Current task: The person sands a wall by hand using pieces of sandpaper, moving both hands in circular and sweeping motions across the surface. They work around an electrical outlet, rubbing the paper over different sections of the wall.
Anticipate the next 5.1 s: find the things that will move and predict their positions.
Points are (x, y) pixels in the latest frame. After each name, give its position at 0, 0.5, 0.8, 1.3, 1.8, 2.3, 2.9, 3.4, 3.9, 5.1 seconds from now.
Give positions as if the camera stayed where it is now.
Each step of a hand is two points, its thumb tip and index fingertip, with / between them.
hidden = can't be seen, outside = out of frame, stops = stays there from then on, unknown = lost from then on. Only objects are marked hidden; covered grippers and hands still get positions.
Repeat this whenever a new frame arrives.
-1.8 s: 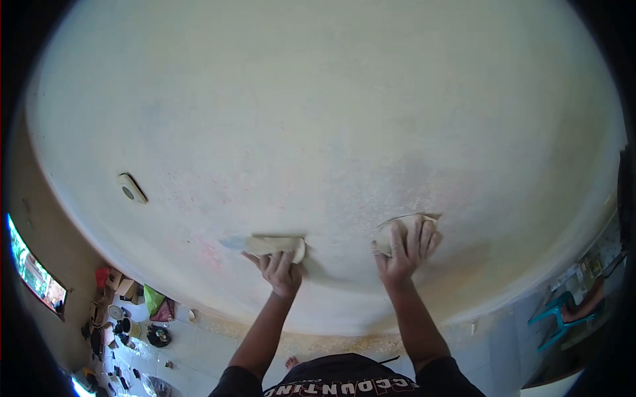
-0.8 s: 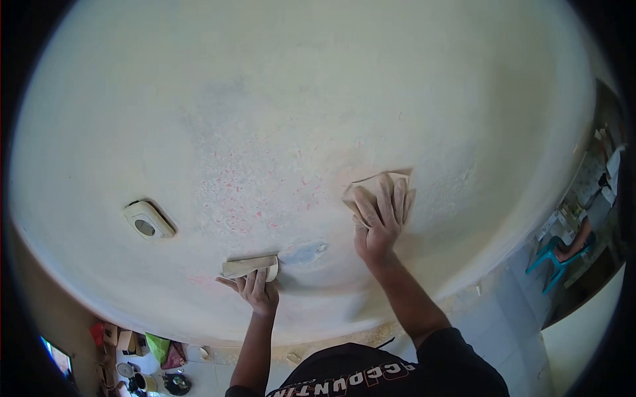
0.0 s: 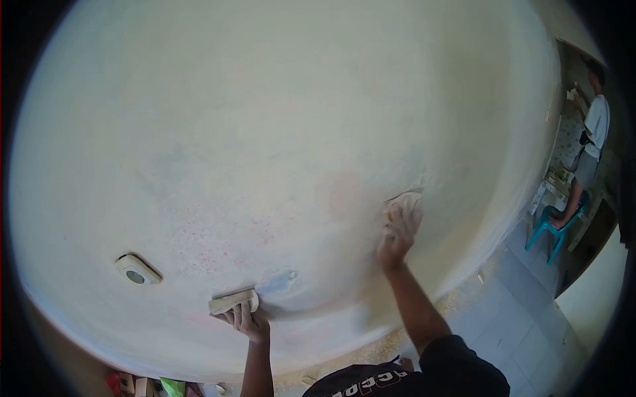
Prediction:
folded brownish sandpaper sheet: (234, 302) (276, 279) (335, 240) (349, 252) (337, 263) (418, 221) (461, 161) (455, 185) (446, 199) (355, 214)
pale dusty sandpaper sheet: (402, 208) (432, 200) (472, 168) (468, 176) (468, 184) (481, 180) (509, 132) (510, 134) (501, 158) (490, 127)
left hand: (248, 306)/(242, 292) (292, 279)/(274, 271) (350, 245)/(342, 232) (366, 251)/(356, 242) (353, 263)/(335, 257) (427, 221)/(413, 216) (469, 172)/(462, 159) (462, 192)/(456, 179) (455, 200)/(443, 194) (375, 225)/(359, 212)
right hand: (382, 226)/(381, 214) (422, 212)/(422, 200) (463, 183)/(459, 171) (458, 188)/(457, 178) (459, 198)/(459, 186) (479, 184)/(475, 177) (506, 144)/(504, 135) (508, 143)/(504, 133) (495, 165)/(495, 153) (483, 144)/(481, 128)

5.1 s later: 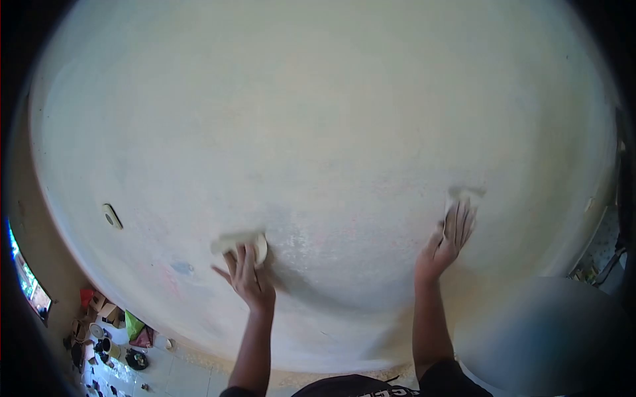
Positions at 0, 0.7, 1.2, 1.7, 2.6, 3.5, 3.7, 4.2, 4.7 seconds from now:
folded brownish sandpaper sheet: (240, 246) (219, 229) (221, 204) (238, 66) outside (145, 9) (132, 47) (182, 74) (159, 86)
pale dusty sandpaper sheet: (462, 207) (360, 185) (447, 86) (489, 65) (502, 35) outside outside outside outside
left hand: (255, 264)/(249, 246) (235, 242)/(225, 225) (236, 224)/(227, 201) (255, 102)/(255, 69) outside (148, 30)/(153, 12) (133, 70)/(137, 50) (179, 104)/(186, 73) (157, 111)/(161, 85)
right hand: (440, 227)/(448, 204) (362, 215)/(349, 185) (434, 125)/(432, 88) (466, 97)/(473, 62) (483, 61)/(487, 34) (281, 13)/outside outside outside (325, 35)/outside

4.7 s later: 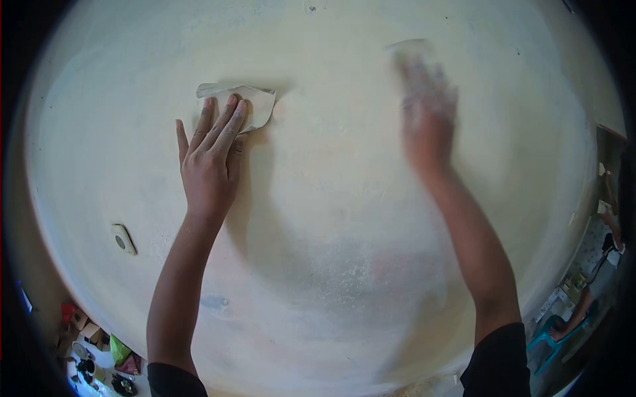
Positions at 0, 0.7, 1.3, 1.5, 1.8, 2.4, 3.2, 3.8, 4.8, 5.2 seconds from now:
folded brownish sandpaper sheet: (238, 105) (245, 97) (248, 88) (249, 86) (241, 92) (288, 100) (228, 92) (222, 75) (385, 96) (432, 108)
pale dusty sandpaper sheet: (412, 62) (343, 92) (340, 86) (344, 94) (416, 76) (419, 106) (413, 107) (414, 79) (465, 164) (500, 161)
left hand: (234, 133)/(241, 104) (268, 93)/(259, 60) unknown
right hand: (406, 97)/(409, 65) (329, 96)/(340, 68) (310, 103)/(326, 51) (310, 114)/(323, 63) (381, 83)/(394, 47) (402, 116)/(391, 86) (397, 118)/(385, 84) (382, 78)/(379, 49) (450, 185)/(445, 162) (482, 170)/(484, 146)

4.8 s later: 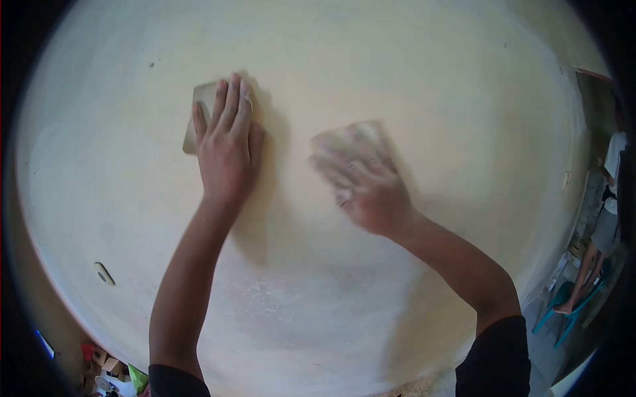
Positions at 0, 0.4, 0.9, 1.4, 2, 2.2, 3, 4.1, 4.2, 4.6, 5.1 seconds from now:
folded brownish sandpaper sheet: (215, 116) (271, 106) (293, 72) (283, 43) (158, 111) (144, 117) (86, 158) (73, 178) stops
pale dusty sandpaper sheet: (352, 154) (413, 136) (447, 116) (463, 59) (463, 68) (465, 59) (191, 110) (129, 92) (106, 133) (89, 127) (138, 146)
left hand: (247, 122)/(243, 83) (309, 116)/(305, 81) (330, 79)/(323, 47) (320, 54)/(318, 21) (178, 107)/(172, 79) (162, 112)/(156, 85) (94, 156)/(92, 134) (81, 181)/(77, 159) stops
right hand: (339, 184)/(316, 160) (389, 153)/(376, 124) (426, 131)/(417, 100) (445, 64)/(442, 38) (440, 71)/(444, 44) (451, 62)/(449, 39) (185, 132)/(167, 109) (123, 108)/(116, 90) (105, 153)/(96, 137) (88, 148)/(79, 134) (142, 163)/(124, 150)

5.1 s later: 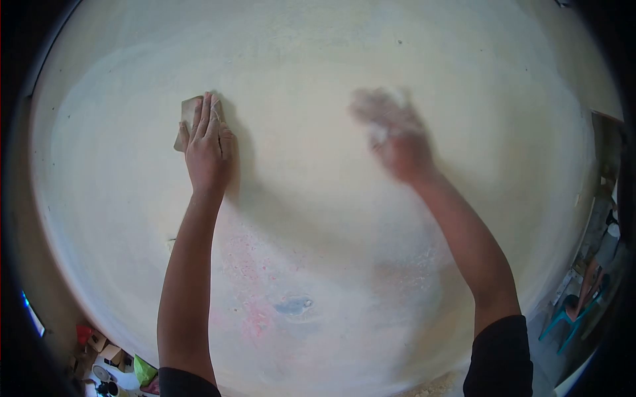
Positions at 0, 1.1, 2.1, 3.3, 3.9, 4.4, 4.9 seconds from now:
folded brownish sandpaper sheet: (197, 121) (358, 152) (381, 159) (172, 160) (173, 161) (251, 264) (323, 289)
pale dusty sandpaper sheet: (387, 113) (485, 166) (521, 158) (340, 185) (344, 208) (375, 291) (409, 293)
left hand: (219, 126)/(213, 99) (377, 169)/(381, 142) (396, 170)/(397, 141) (192, 171)/(189, 147) (192, 171)/(189, 146) (271, 275)/(262, 254) (339, 292)/(320, 277)
right hand: (375, 130)/(356, 109) (470, 178)/(468, 158) (511, 168)/(512, 150) (328, 200)/(314, 176) (323, 217)/(320, 192) (360, 295)/(359, 280) (400, 303)/(397, 291)

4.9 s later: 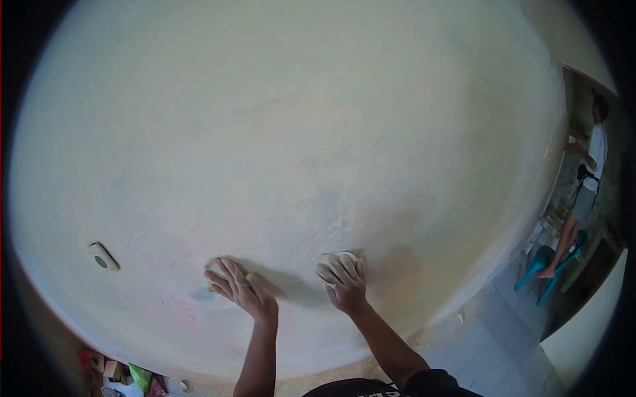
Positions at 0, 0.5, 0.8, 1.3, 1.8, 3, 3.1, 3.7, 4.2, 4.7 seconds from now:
folded brownish sandpaper sheet: (225, 273) (254, 249) (291, 259) (334, 244) (444, 205) (488, 171) (478, 194) (478, 187) (463, 175) (388, 218)
pale dusty sandpaper sheet: (340, 266) (408, 219) (408, 242) (465, 195) (508, 169) (517, 170) (517, 175) (504, 189) (508, 170) (510, 150)
left hand: (243, 275)/(221, 259) (279, 249)/(248, 237) (313, 256)/(288, 246) (353, 238)/(324, 233) (453, 202)/(436, 196) (494, 175)/(483, 163) (485, 195)/(474, 185) (485, 187)/(473, 177) (470, 180)/(458, 167) (403, 222)/(384, 210)
right hand: (330, 278)/(323, 265) (391, 236)/(391, 216) (394, 255)/(396, 238) (454, 209)/(451, 196) (500, 176)/(498, 166) (513, 178)/(510, 168) (513, 180)/(510, 171) (498, 197)/(496, 186) (503, 178)/(499, 168) (504, 162)/(499, 149)

